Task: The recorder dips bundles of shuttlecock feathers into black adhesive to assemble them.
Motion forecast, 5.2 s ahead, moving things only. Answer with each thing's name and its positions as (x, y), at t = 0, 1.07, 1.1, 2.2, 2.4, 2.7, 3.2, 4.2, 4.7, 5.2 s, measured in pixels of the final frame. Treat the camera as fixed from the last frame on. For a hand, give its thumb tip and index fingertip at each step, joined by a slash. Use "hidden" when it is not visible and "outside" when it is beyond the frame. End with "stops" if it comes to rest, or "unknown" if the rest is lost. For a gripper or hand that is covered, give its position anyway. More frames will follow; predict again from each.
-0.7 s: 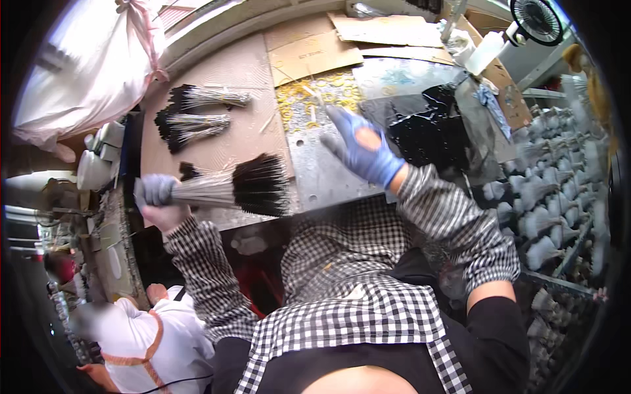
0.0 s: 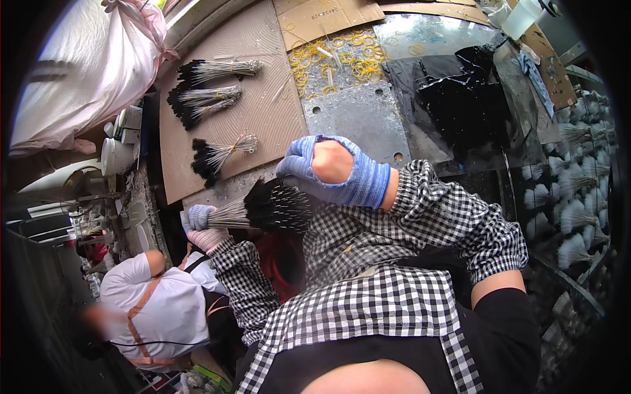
bundle of thin black-tipped brush stems: (246, 211) (246, 210) (246, 209) (253, 208) (260, 215) (275, 221) (286, 208) (342, 132) (309, 95) (285, 92)
left hand: (181, 211)/(192, 227) (182, 220)/(193, 236) (183, 218)/(193, 235) (181, 212)/(192, 230) (185, 215)/(200, 232) (195, 206)/(206, 222) (212, 208)/(223, 226) (348, 47)/(369, 35) (274, 44)/(294, 33) (284, 93)/(272, 55)
right hand: (295, 179)/(286, 169) (311, 212)/(302, 202) (312, 212)/(302, 202) (325, 214)/(319, 205) (332, 220)/(327, 210) (359, 233)/(358, 225) (352, 228)/(345, 223) (331, 128)/(331, 119) (312, 132)/(319, 118) (295, 127)/(301, 112)

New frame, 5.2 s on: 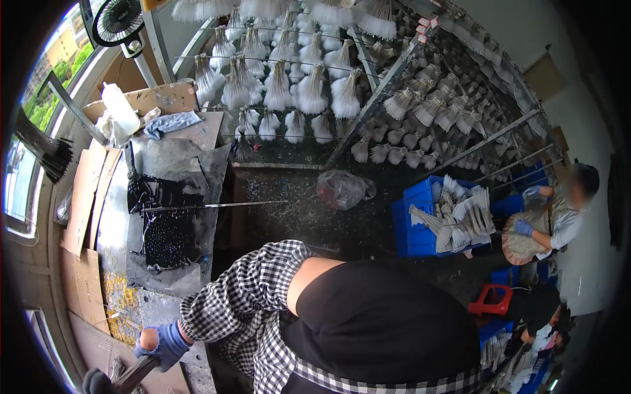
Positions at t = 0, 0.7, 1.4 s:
bundle of thin black-tipped brush stems: (134, 374) (128, 326) (131, 261)
left hand: (131, 385)/(109, 379) (117, 362)/(114, 353) (82, 236)/(84, 226)
right hand: (163, 370)/(153, 362) (168, 354)/(154, 345) (148, 275)/(144, 264)

